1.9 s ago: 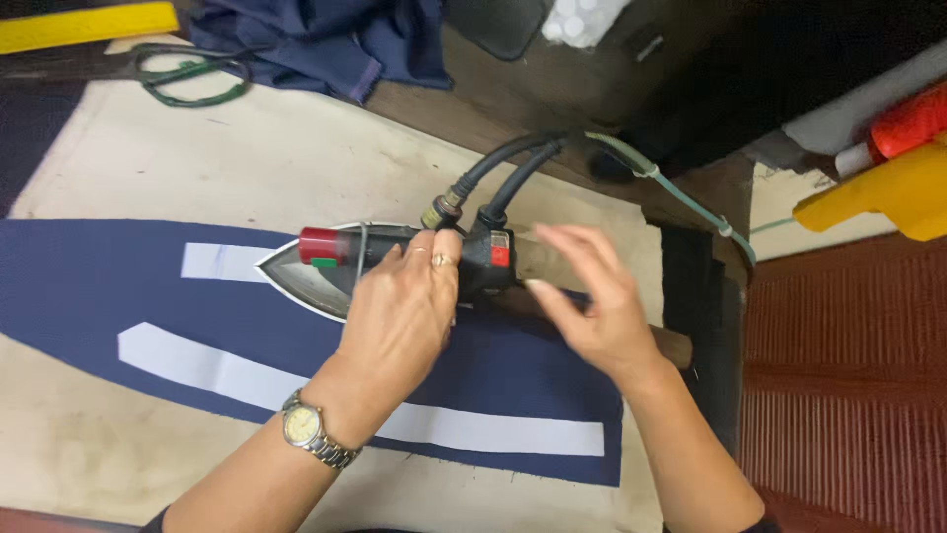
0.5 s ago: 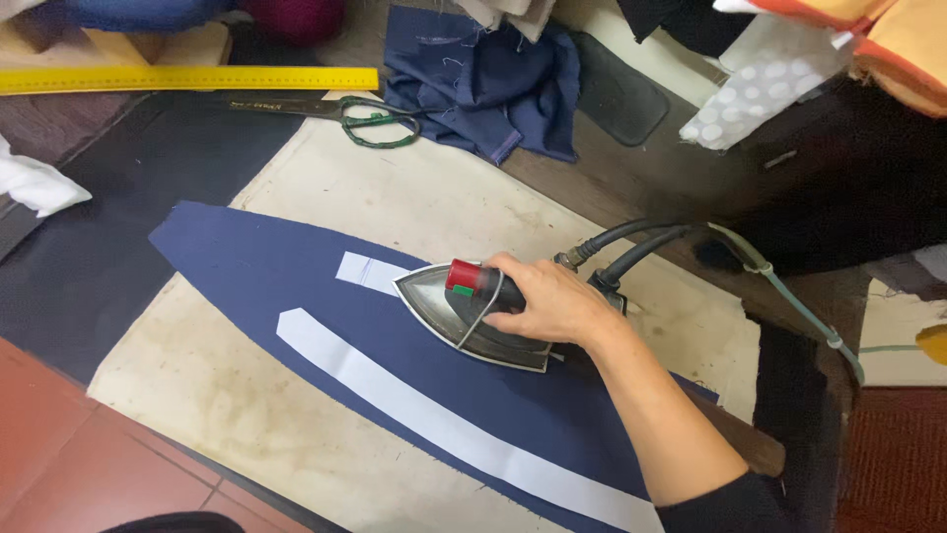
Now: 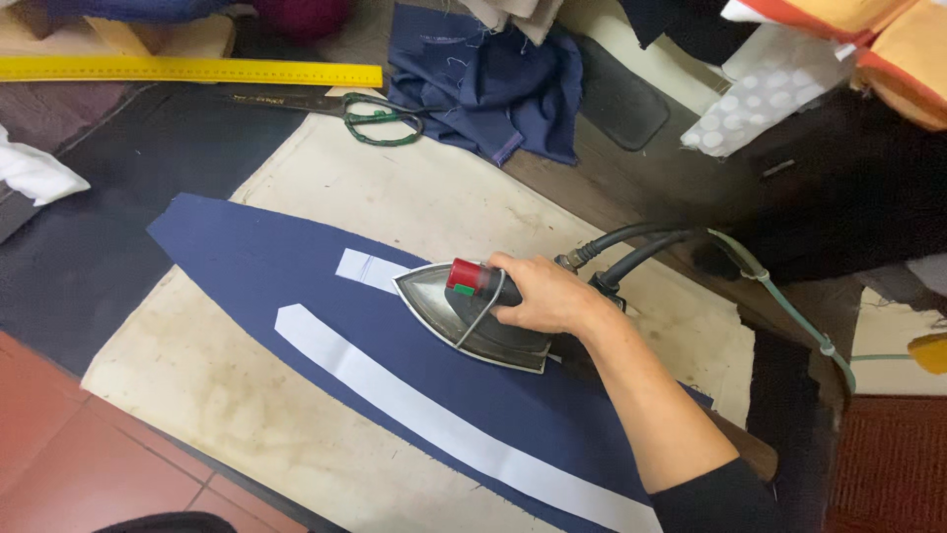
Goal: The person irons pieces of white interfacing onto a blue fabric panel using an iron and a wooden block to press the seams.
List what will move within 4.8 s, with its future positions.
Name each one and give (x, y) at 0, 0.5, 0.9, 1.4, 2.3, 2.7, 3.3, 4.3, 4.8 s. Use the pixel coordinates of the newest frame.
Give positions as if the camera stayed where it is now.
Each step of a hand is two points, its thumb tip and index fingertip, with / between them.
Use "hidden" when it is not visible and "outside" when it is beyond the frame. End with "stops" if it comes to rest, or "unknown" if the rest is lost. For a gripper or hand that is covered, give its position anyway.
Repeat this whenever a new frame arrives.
right hand: (499, 311)/(485, 279) (499, 309)/(499, 289) (497, 305)/(484, 271) (469, 311)/(487, 280) (494, 314)/(483, 279) stops

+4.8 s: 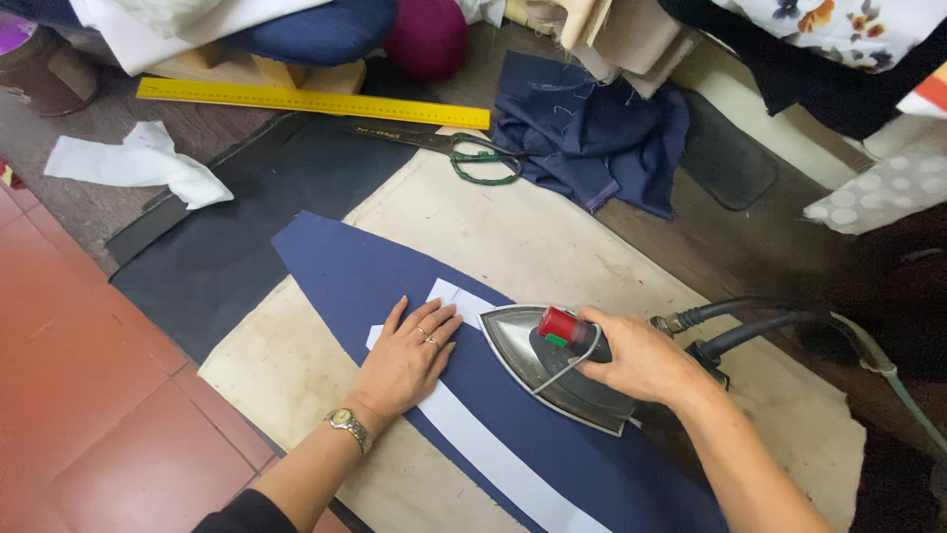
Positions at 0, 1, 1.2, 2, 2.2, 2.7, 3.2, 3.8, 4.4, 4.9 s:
steam iron with black handle and red cap: (580, 364) (580, 365) (580, 365) (579, 362) (579, 357) (506, 311) (505, 309) (508, 319) stops
dark wooden pressing block: hidden hidden hidden hidden hidden hidden hidden (757, 484) (678, 427) (677, 427)
left hand: (450, 346)/(461, 319) (451, 345)/(461, 320) (451, 345)/(461, 320) (415, 329)/(427, 311) (414, 327)/(422, 312) (401, 313)/(402, 306) (522, 274)/(530, 265) (565, 332)/(582, 302) (556, 335)/(574, 307) (556, 334)/(576, 307)
right hand: (583, 365)/(575, 335) (583, 368)/(574, 336) (583, 366)/(574, 335) (593, 366)/(584, 335) (595, 365)/(586, 333) (507, 311)/(510, 281) (530, 313)/(524, 241) (760, 522)/(777, 475) (684, 459)/(681, 411) (684, 459)/(684, 411)

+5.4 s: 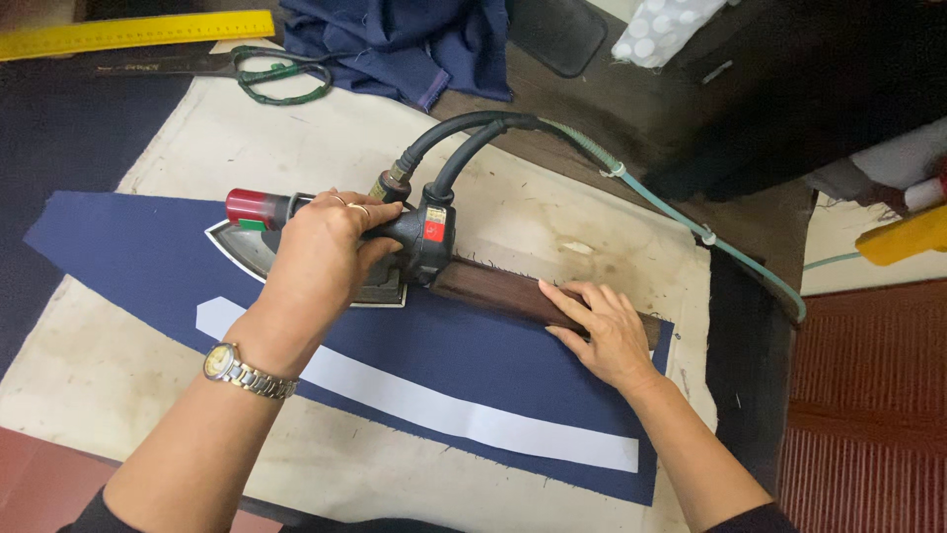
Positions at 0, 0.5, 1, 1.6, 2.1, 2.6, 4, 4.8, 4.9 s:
dark wooden pressing block: (542, 302) (542, 303) (550, 273) (541, 302) (539, 299) (539, 300) (550, 269) (543, 297) (542, 296)
right hand: (552, 328)/(542, 286) (553, 330)/(543, 287) (561, 292)/(553, 248) (542, 329)/(542, 281) (537, 327)/(532, 277) (535, 327)/(530, 274) (544, 297)/(539, 245) (533, 323)/(532, 273) (532, 322)/(531, 271)

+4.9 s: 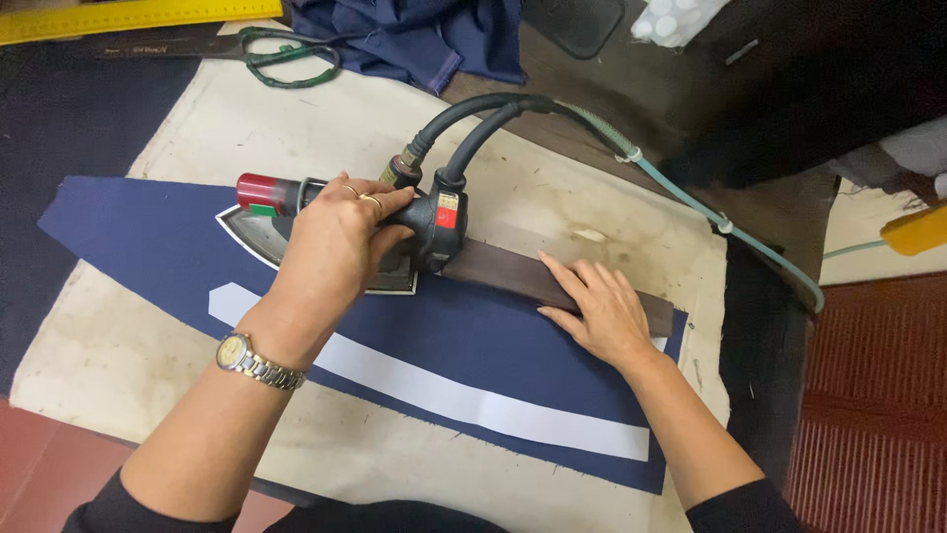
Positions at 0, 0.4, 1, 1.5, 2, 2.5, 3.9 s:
dark wooden pressing block: (555, 286) (556, 286) (555, 287) (558, 290) (629, 250) stops
right hand: (544, 312)/(544, 260) (545, 312)/(543, 259) (544, 312)/(543, 259) (550, 318)/(547, 264) (572, 271)/(578, 241) (489, 315)/(479, 298) (480, 269)/(484, 260)

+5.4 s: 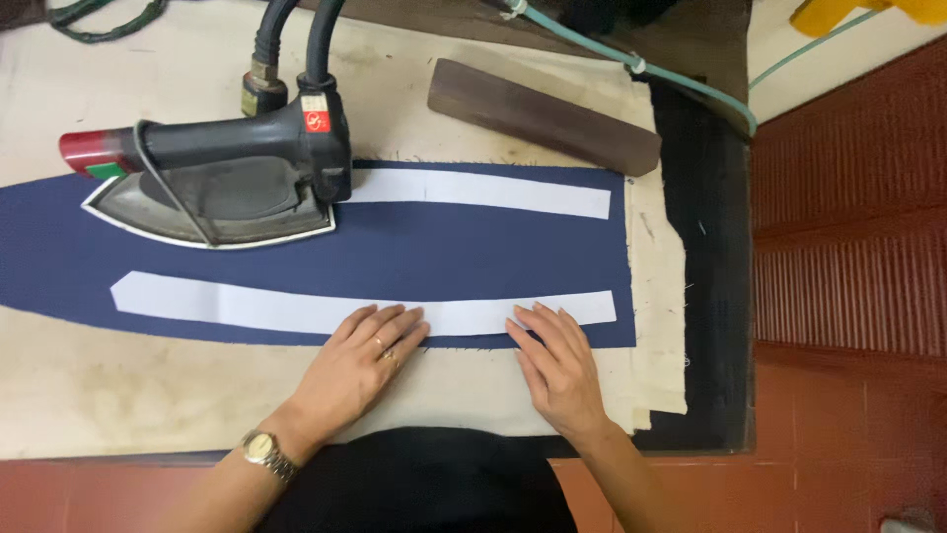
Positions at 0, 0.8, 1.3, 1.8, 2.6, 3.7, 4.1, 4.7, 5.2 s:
dark wooden pressing block: (545, 116) (545, 116) (545, 116) (545, 116) (545, 116) (545, 116) (545, 116) (541, 118) (554, 165)
left hand: (398, 355)/(426, 326) (407, 360)/(423, 323) (311, 359)/(329, 325) (197, 335)/(198, 314) (419, 354)/(449, 320) (424, 360)/(466, 326) (432, 360)/(469, 325) (449, 365)/(477, 332) (453, 363)/(477, 330)
right hand: (523, 348)/(509, 326) (461, 357)/(441, 330) (475, 353)/(453, 338) (475, 353)/(451, 339) (476, 350)/(464, 329) (535, 347)/(525, 319) (581, 336)/(569, 309) (584, 164)/(595, 111) (567, 200)/(579, 151)

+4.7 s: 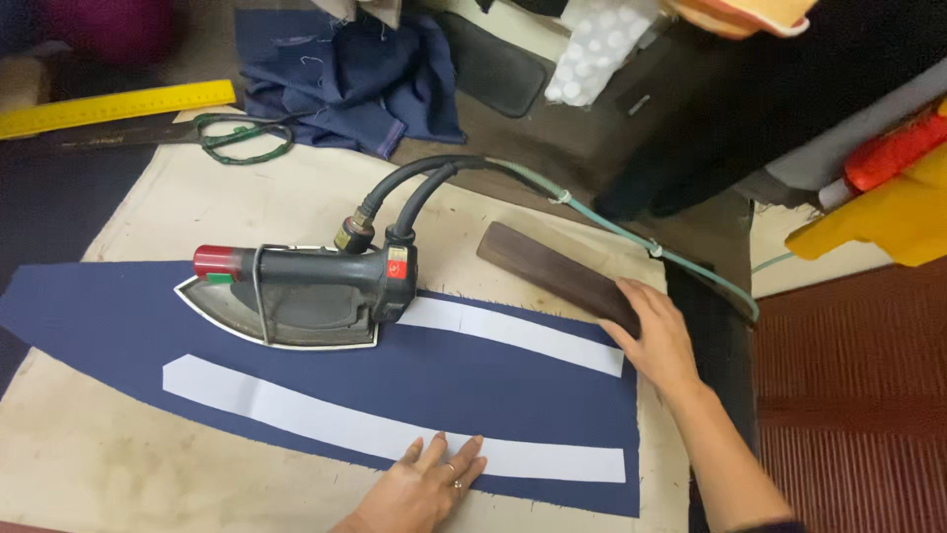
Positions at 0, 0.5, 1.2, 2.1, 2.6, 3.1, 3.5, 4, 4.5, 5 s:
dark wooden pressing block: (570, 278) (575, 318) (353, 395) (207, 399) (224, 395) stops
right hand: (602, 322)/(616, 281) (584, 350)/(599, 310) (373, 428)/(382, 374) (210, 432)/(224, 368) (256, 290)/(311, 263) (242, 289)/(308, 269) (241, 284)/(304, 270) (241, 285)/(298, 272) stops

